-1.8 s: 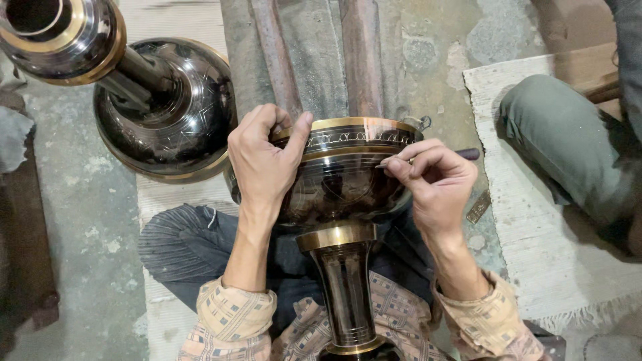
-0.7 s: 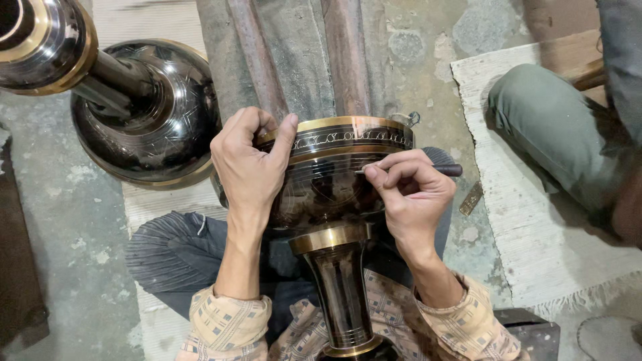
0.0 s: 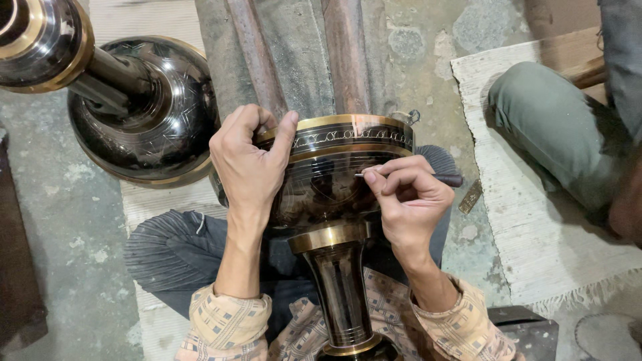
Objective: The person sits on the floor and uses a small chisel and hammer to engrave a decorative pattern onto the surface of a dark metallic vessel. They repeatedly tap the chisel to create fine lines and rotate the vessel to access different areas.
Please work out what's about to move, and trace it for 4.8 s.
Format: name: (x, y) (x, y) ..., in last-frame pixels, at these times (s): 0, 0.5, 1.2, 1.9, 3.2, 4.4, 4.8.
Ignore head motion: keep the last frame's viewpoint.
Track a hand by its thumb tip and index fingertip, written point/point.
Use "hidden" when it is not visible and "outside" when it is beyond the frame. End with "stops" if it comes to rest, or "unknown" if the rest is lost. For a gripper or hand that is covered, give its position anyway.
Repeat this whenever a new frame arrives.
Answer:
black and gold vase with scroll-engraved band: (325, 194) (323, 194) (322, 196) (321, 198) (306, 201) (312, 202) (314, 201)
small dark-handled engraving chisel: (411, 178) (408, 190) (400, 204) (391, 215) (368, 161) stops
right hand: (370, 172)/(383, 190) (367, 182)/(378, 201) (359, 194)/(372, 214) (350, 202)/(361, 223) (320, 169)/(335, 182) (330, 180)/(341, 191) (335, 183)/(344, 194)

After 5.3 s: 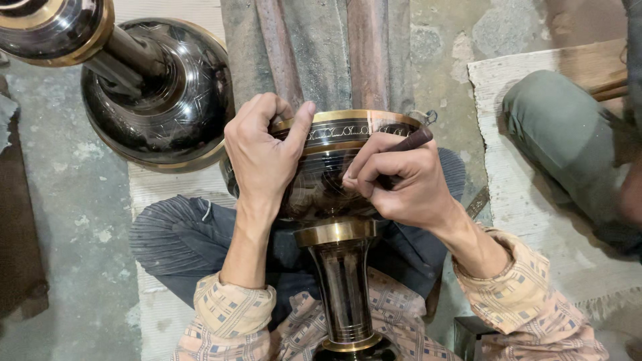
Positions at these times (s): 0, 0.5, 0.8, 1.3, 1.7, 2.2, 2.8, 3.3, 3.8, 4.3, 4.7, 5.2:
small dark-handled engraving chisel: (389, 157) (393, 162) (393, 162) (394, 164) (406, 160) (423, 167) (422, 173) (418, 181) (415, 189) (413, 193) (408, 200) (404, 204)
right hand: (357, 178)/(364, 190) (362, 181)/(370, 193) (360, 182)/(370, 194) (364, 185)/(372, 197) (367, 172)/(382, 183) (380, 161)/(393, 177) (378, 164)/(392, 185) (378, 172)/(389, 193) (373, 178)/(385, 199) (372, 180)/(382, 201) (368, 186)/(379, 208) (363, 190)/(372, 212)

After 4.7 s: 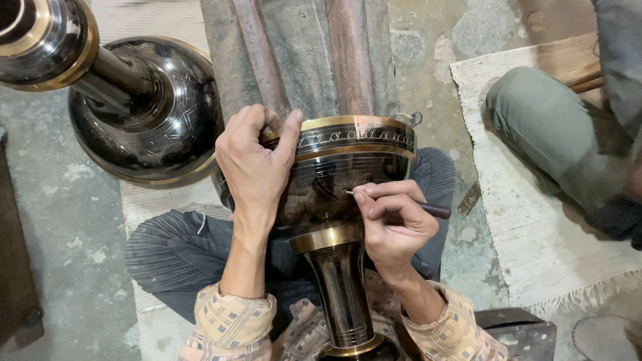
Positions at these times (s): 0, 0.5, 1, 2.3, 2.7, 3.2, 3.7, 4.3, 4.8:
black and gold vase with scroll-engraved band: (325, 195) (326, 195) (327, 195) (326, 196) (321, 204) stops
small dark-handled engraving chisel: (400, 203) (396, 206) (396, 207) (380, 266) (383, 264) (381, 167) stops
right hand: (360, 191)/(372, 213) (356, 196)/(366, 216) (354, 198)/(365, 215) (350, 297)/(365, 286) (355, 294)/(366, 279) (345, 184)/(345, 158) (339, 175)/(341, 172) (340, 178)/(341, 181) (343, 181)/(345, 187)

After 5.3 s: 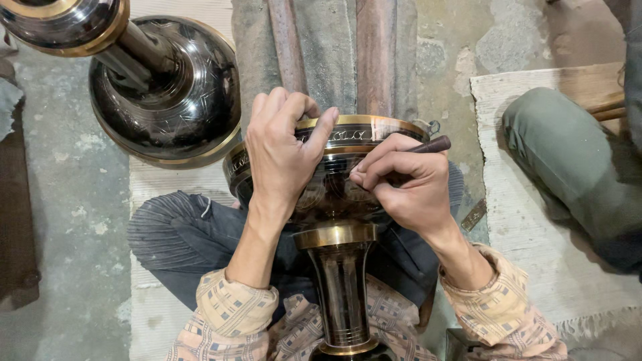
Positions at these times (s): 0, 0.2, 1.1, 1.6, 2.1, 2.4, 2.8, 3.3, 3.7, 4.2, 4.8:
black and gold vase with scroll-engraved band: (333, 194) (335, 193) (334, 193) (334, 193) (336, 192) (336, 191) (338, 191) (344, 189) (355, 189) stops
small dark-handled engraving chisel: (401, 159) (402, 161) (402, 164) (403, 164) (406, 167) (409, 173) (413, 179) (430, 177) (437, 182) stops
right hand: (363, 175)/(365, 183) (367, 178)/(366, 185) (365, 180)/(366, 186) (370, 184)/(371, 192) (378, 188)/(375, 195) (385, 194)/(379, 201) (390, 199)/(384, 205) (390, 184)/(400, 194) (400, 174)/(408, 185) stops

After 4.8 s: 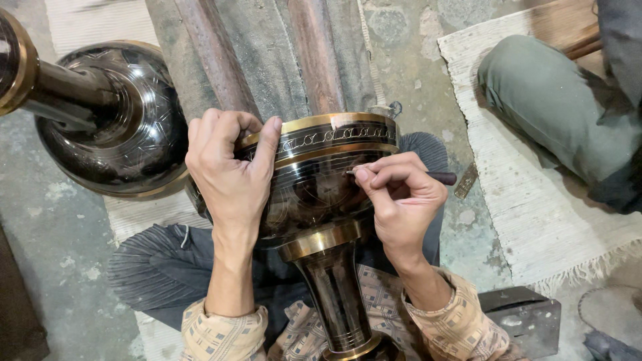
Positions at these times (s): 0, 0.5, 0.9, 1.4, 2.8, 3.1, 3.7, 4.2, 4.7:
black and gold vase with scroll-engraved band: (312, 196) (310, 197) (309, 198) (306, 198) (301, 200) (299, 201) (298, 202) (289, 211) (283, 212)
small dark-handled engraving chisel: (403, 175) (404, 181) (402, 186) (400, 186) (391, 207) (386, 212) (381, 217) (363, 166) (355, 160)
right hand: (362, 169)/(371, 183) (361, 174)/(371, 188) (359, 179)/(370, 192) (358, 177)/(367, 191) (350, 195)/(359, 212) (346, 199)/(355, 218) (338, 205)/(349, 224) (320, 180)/(330, 189) (309, 175)/(319, 182)

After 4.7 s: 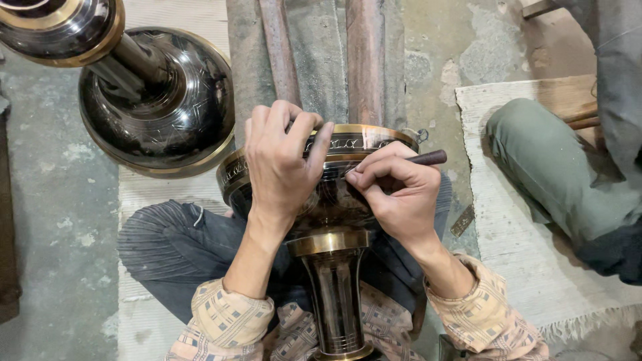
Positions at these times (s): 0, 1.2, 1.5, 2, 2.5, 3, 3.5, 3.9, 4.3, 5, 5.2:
black and gold vase with scroll-engraved band: (325, 202) (326, 200) (327, 199) (328, 199) (331, 198) (334, 198) (346, 196) stops
small dark-handled engraving chisel: (397, 167) (402, 170) (400, 172) (403, 173) (406, 179) (409, 184) (426, 191) (425, 189) (424, 194) (420, 200) (419, 202)
right hand: (351, 174)/(361, 181) (358, 180)/(366, 190) (357, 181)/(363, 189) (367, 188)/(368, 196) (374, 195)/(373, 202) (379, 201)/(377, 207) (387, 185)/(397, 195) (386, 180)/(394, 191) (384, 184)/(393, 196) (381, 188)/(389, 201) (380, 190)/(389, 203)

